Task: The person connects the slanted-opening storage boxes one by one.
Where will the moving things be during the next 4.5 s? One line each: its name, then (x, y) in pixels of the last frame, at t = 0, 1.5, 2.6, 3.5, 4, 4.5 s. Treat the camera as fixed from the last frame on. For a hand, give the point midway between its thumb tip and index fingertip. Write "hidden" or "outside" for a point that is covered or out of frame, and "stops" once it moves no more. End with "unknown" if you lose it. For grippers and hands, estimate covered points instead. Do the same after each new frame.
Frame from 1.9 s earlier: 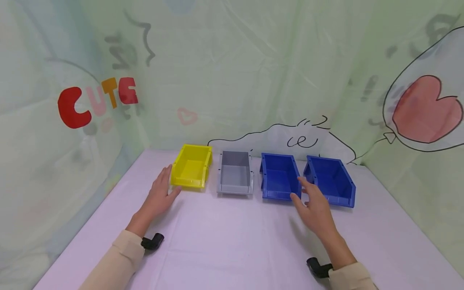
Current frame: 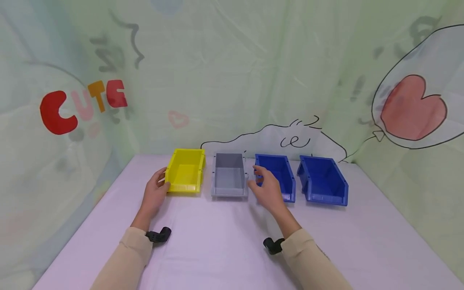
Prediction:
gray storage bin: (229, 175) (229, 175) (228, 166) stops
right hand: (262, 173) (255, 174) (257, 167) (254, 167) stops

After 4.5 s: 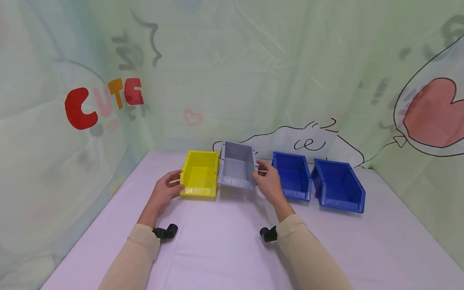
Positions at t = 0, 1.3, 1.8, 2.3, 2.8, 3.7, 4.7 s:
right hand: (265, 167) (265, 164) (264, 164) (262, 162) (261, 164) (227, 170) (225, 173)

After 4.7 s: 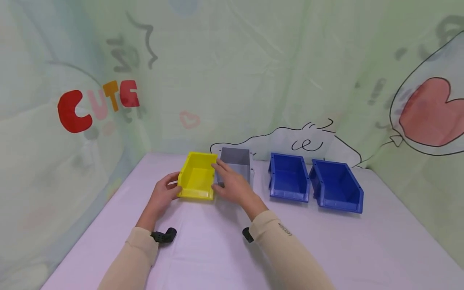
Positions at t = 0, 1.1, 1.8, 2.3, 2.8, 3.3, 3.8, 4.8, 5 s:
gray storage bin: (235, 167) (235, 170) (235, 171) (235, 173) (234, 174) stops

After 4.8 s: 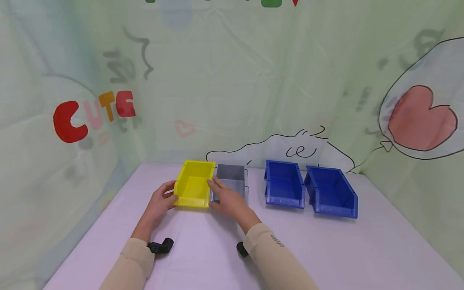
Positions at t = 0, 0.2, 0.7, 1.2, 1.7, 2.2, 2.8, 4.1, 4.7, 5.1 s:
right hand: (219, 192) (219, 192) (222, 188) (237, 179) (254, 175) (280, 172) (305, 176) (310, 184) stops

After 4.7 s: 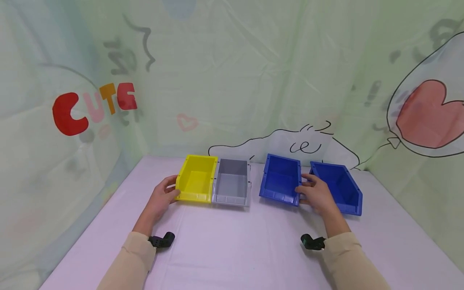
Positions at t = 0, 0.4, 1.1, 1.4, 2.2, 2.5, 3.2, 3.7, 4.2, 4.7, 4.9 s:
blue storage bin: (281, 179) (281, 179) (281, 176) (278, 175) (274, 175) stops
right hand: (310, 181) (310, 180) (310, 178) (308, 175) (302, 175) (301, 175) (301, 174) (299, 173) (298, 172) (299, 166) (298, 166)

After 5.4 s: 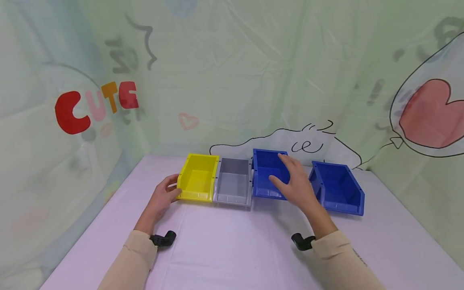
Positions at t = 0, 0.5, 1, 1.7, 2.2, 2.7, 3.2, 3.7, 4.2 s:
blue storage bin: (273, 174) (273, 174) (273, 174) (273, 175) (272, 177) (272, 179) (271, 182) stops
right hand: (285, 166) (266, 175) (261, 179) (261, 181) (261, 183) (260, 185) (260, 188) stops

